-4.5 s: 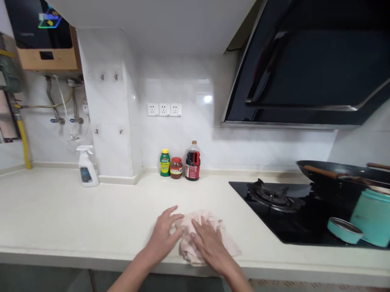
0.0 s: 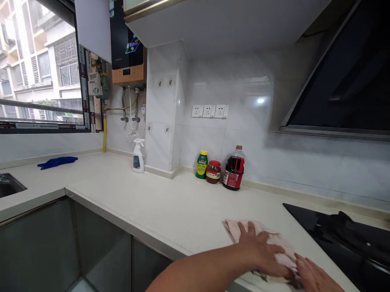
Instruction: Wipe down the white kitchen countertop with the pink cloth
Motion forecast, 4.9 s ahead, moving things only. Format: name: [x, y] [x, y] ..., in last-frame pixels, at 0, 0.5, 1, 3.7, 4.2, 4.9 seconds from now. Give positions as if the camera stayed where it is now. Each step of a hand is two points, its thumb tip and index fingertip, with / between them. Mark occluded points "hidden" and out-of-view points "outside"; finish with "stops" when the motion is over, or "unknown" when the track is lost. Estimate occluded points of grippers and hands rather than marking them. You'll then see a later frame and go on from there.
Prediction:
pink cloth: [263, 250] [186, 201] [180, 214] [183, 251] [152, 230] outside
left hand: [298, 284]/[285, 249] [200, 205]/[193, 197] [194, 223]/[190, 212] [162, 267]/[175, 240] [141, 250]/[149, 222] outside/[267, 259]

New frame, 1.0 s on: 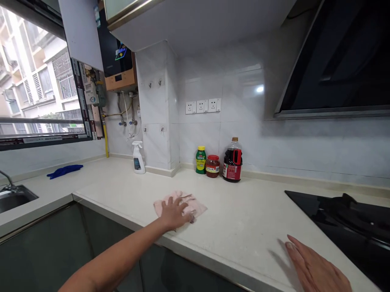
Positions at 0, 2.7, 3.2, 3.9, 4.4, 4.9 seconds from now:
pink cloth: [179, 208] [183, 243] [154, 226] [261, 276] [254, 270] outside
left hand: [193, 216]/[189, 206] [164, 259]/[175, 233] [144, 244]/[150, 218] outside/[260, 244] [183, 219]/[184, 214] [184, 222]/[185, 216]

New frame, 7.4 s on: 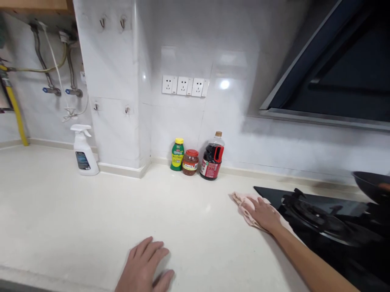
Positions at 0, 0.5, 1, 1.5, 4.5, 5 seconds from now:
pink cloth: [258, 213] [189, 248] [270, 229] [243, 263] [200, 197] [137, 255]
right hand: [244, 209]/[242, 205] [171, 272]/[167, 235] [255, 221]/[253, 211] [220, 264]/[225, 235] [188, 195]/[193, 188] [137, 274]/[130, 245]

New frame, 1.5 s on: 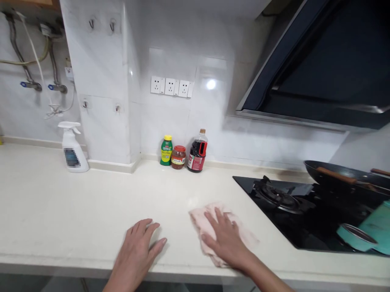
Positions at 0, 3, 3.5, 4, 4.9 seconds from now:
pink cloth: [220, 233] [187, 187] [133, 236] [209, 219] [145, 257]
right hand: [202, 235]/[207, 215] [177, 186]/[181, 180] [134, 250]/[126, 230] [201, 222]/[199, 209] [227, 244]/[222, 229]

